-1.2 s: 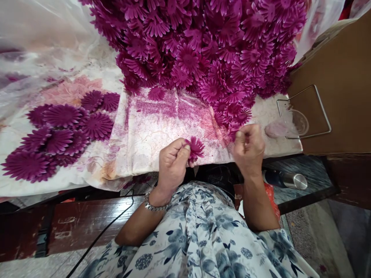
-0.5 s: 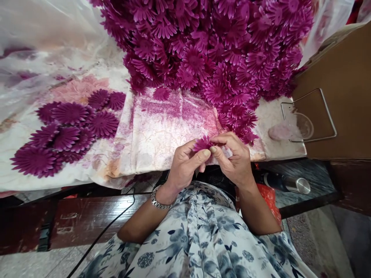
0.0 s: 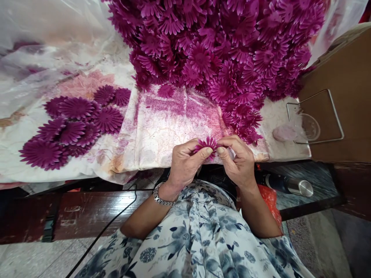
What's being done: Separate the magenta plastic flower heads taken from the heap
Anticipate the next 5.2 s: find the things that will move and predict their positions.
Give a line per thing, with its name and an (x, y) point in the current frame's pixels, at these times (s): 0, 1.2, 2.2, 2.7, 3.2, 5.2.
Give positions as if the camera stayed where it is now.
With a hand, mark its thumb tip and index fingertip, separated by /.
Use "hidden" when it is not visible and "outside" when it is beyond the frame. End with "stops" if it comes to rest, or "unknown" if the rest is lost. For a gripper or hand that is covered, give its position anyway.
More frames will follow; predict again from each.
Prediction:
small magenta flower head stack: (207, 147) (217, 149) hidden hidden hidden hidden
bunch of loose magenta flower heads: (243, 123) (243, 123) (244, 113) (241, 117) hidden hidden
left hand: (213, 148)/(208, 157) (214, 156)/(211, 165) (229, 113)/(233, 109) (239, 120)/(248, 117) (225, 113)/(231, 115) (33, 128)/(57, 135)
right hand: (219, 148)/(216, 146) (228, 145)/(227, 147) (236, 129)/(256, 95) (242, 121)/(237, 113) (275, 83)/(275, 77) unknown

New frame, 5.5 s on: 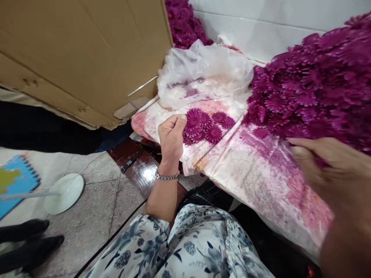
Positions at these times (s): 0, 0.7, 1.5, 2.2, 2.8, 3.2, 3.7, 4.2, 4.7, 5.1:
thick magenta flower head stack: hidden (296, 194) (346, 227) outside (369, 257) (360, 251) outside outside outside outside
left hand: (188, 116)/(187, 127) (299, 161)/(309, 192) (358, 207)/(367, 199) outside outside outside/(370, 246) outside (362, 244)/(359, 237) (362, 247)/(364, 249) (359, 245)/(363, 249)
right hand: (299, 149)/(296, 143) (295, 211)/(282, 203) (333, 233)/(367, 225) outside (358, 260)/(361, 244) (368, 261)/(361, 252) outside outside outside outside

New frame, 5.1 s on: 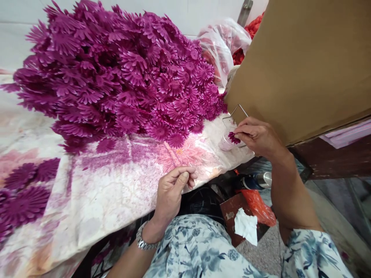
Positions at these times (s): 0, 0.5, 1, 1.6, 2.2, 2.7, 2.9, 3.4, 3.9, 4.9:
thick magenta flower head stack: (234, 137) (237, 136) (241, 136) (151, 182) hidden hidden hidden hidden hidden hidden
left hand: (190, 172)/(195, 171) (190, 171)/(195, 169) (202, 155)/(211, 156) (141, 158)/(158, 171) (114, 173)/(141, 153) (137, 169)/(139, 146) (128, 166)/(147, 146) (141, 166)/(160, 153) (126, 178)/(154, 153) (136, 177)/(157, 146)
right hand: (238, 132)/(233, 135) (240, 132)/(235, 132) (248, 133)/(245, 131) (167, 189)/(152, 181) (134, 154)/(126, 137) (140, 155)/(136, 136) (140, 175)/(134, 149) (141, 176)/(130, 156) (138, 178)/(128, 156) (126, 221)/(127, 156)

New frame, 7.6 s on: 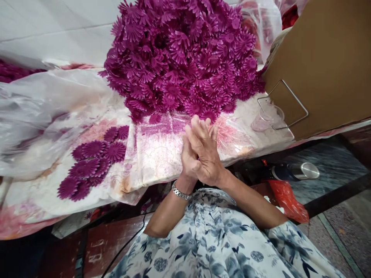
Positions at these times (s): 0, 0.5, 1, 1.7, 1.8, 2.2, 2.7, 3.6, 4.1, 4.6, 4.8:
right hand: (191, 166)/(184, 123) (205, 138)/(203, 127) (203, 153)/(200, 136) (203, 150)/(204, 141) (206, 146)/(205, 141) (206, 144)/(205, 143) (207, 141)/(205, 143) (195, 143)/(196, 143) (212, 125)/(211, 128) (194, 143)/(195, 144) (196, 140)/(197, 143)

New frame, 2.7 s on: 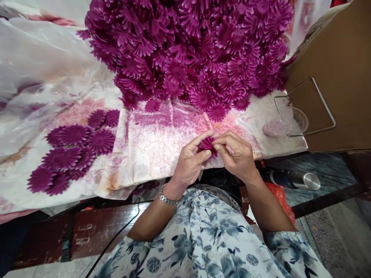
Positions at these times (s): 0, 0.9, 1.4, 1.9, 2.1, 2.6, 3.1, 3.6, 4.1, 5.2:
thick magenta flower head stack: (208, 146) (198, 144) (199, 146) (197, 143) (200, 145) (199, 143) (200, 146) (196, 141) (194, 143) (192, 142)
left hand: (214, 151)/(213, 132) (206, 143)/(207, 133) (204, 145)/(204, 135) (203, 146)/(206, 132) (202, 144)/(205, 132) (198, 140)/(202, 131) (201, 145)/(201, 134) (202, 144)/(205, 133) (196, 139)/(195, 129) (199, 144)/(202, 134)
right hand: (216, 145)/(213, 147) (201, 145)/(202, 145) (224, 126)/(222, 129) (200, 145)/(201, 146) (203, 142)/(203, 145) (200, 145)/(201, 139) (217, 132)/(213, 133) (199, 145)/(197, 147) (229, 120)/(230, 108) (196, 147)/(196, 147)

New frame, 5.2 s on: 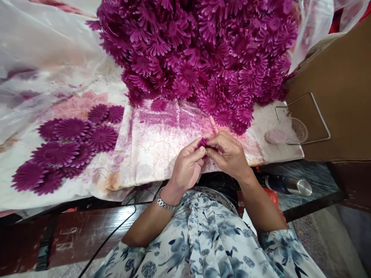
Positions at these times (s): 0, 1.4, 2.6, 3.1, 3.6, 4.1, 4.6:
left hand: (209, 147)/(212, 137) (204, 146)/(202, 131) (204, 144)/(206, 133) (197, 139)/(195, 129) (210, 144)/(211, 134) (196, 138)/(196, 133) (212, 147)/(212, 136)
right hand: (205, 149)/(205, 150) (251, 115)/(252, 107) (202, 149)/(203, 149) (252, 112)/(251, 111) (206, 145)/(208, 150) (233, 122)/(232, 122) (205, 150)/(206, 153)

